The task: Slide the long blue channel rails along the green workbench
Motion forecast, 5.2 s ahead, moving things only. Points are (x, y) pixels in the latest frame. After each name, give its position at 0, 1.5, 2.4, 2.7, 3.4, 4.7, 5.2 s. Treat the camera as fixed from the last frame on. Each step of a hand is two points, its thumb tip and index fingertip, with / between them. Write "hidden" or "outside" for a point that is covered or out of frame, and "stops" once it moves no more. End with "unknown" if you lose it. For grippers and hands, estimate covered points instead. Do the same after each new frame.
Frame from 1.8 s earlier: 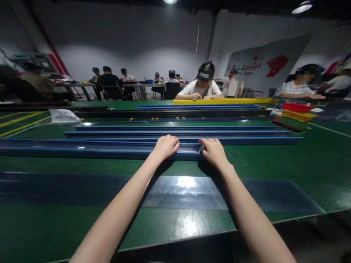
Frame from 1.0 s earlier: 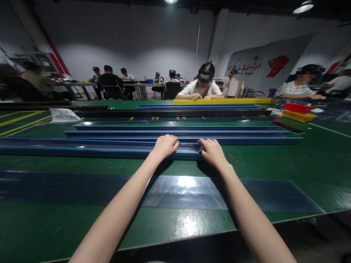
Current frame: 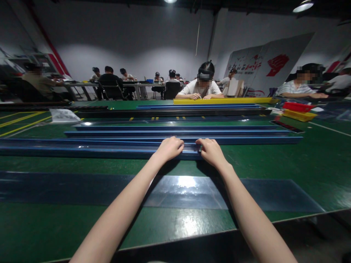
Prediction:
left hand: (183, 145)/(182, 147) (179, 143)/(178, 147) (182, 145)/(183, 147) (179, 143)/(178, 146) (184, 146)/(185, 147) (189, 149)/(186, 148) (189, 157)/(186, 151)
right hand: (203, 148)/(196, 145) (205, 147)/(199, 144) (204, 147)/(197, 144) (205, 147)/(199, 144) (203, 147)/(196, 144) (208, 144)/(201, 140) (204, 142)/(199, 146)

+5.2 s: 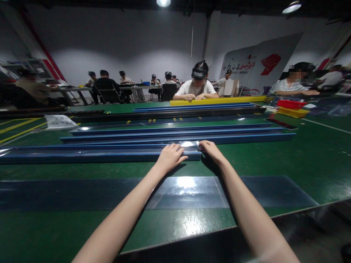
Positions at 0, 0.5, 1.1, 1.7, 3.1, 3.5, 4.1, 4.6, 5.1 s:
left hand: (187, 157)/(183, 152) (182, 159)/(183, 155) (182, 160)/(180, 155) (183, 159)/(179, 157) stops
right hand: (200, 143)/(197, 146) (199, 144)/(199, 148) (198, 146)/(201, 152) (199, 151)/(200, 154) (200, 152)/(201, 155) stops

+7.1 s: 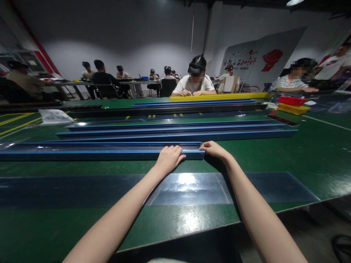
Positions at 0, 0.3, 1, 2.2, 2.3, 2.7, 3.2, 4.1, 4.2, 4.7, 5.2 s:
left hand: (185, 156)/(180, 153) (185, 156)/(181, 153) (185, 156)/(178, 154) (185, 156)/(178, 152) (185, 156)/(178, 152) (186, 156)/(178, 152) (185, 156)/(178, 152) (183, 156)/(174, 153) stops
right hand: (200, 149)/(201, 152) (200, 149)/(201, 153) (200, 149)/(201, 153) (202, 150)/(201, 151) (202, 150)/(201, 151) (200, 150)/(201, 151) (200, 149)/(200, 151) (201, 149)/(200, 151) (201, 149)/(201, 151) (201, 149)/(201, 151) (198, 140)/(199, 145)

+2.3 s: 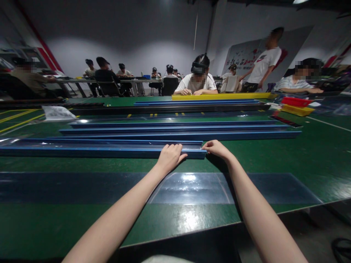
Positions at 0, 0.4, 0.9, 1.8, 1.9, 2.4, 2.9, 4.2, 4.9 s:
left hand: (187, 155)/(179, 151) (187, 155)/(179, 151) (187, 155)/(179, 152) (185, 155)/(175, 152) (183, 156)/(174, 153) (180, 156)/(172, 153) (180, 156)/(173, 153) (180, 156)/(173, 153) (180, 157)/(175, 150)
right hand: (203, 150)/(202, 151) (202, 149)/(202, 151) (202, 149)/(201, 151) (202, 148)/(202, 151) (202, 148)/(202, 151) (202, 148)/(202, 150) (200, 139)/(201, 145) (188, 141)/(190, 147) (196, 140)/(197, 147)

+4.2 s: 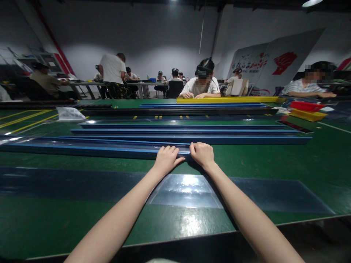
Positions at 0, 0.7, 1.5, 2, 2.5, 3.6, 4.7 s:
long blue channel rail: (108, 149) (109, 149) (112, 149) (112, 149) (114, 149) stops
right hand: (192, 144)/(194, 150) (200, 143)/(201, 150) (205, 143)/(207, 151) (202, 143)/(203, 150) (206, 143)/(208, 151) (209, 143)/(211, 151) (195, 148)/(198, 156)

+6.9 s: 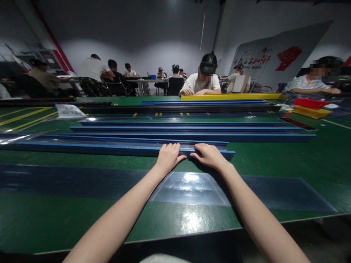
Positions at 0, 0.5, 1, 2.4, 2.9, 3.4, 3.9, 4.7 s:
right hand: (192, 154)/(196, 154) (192, 154)/(196, 154) (192, 154)/(196, 154) (203, 154)/(207, 155) (202, 153)/(206, 154) (196, 153)/(202, 154) (192, 154)/(196, 153) (198, 152)/(203, 155)

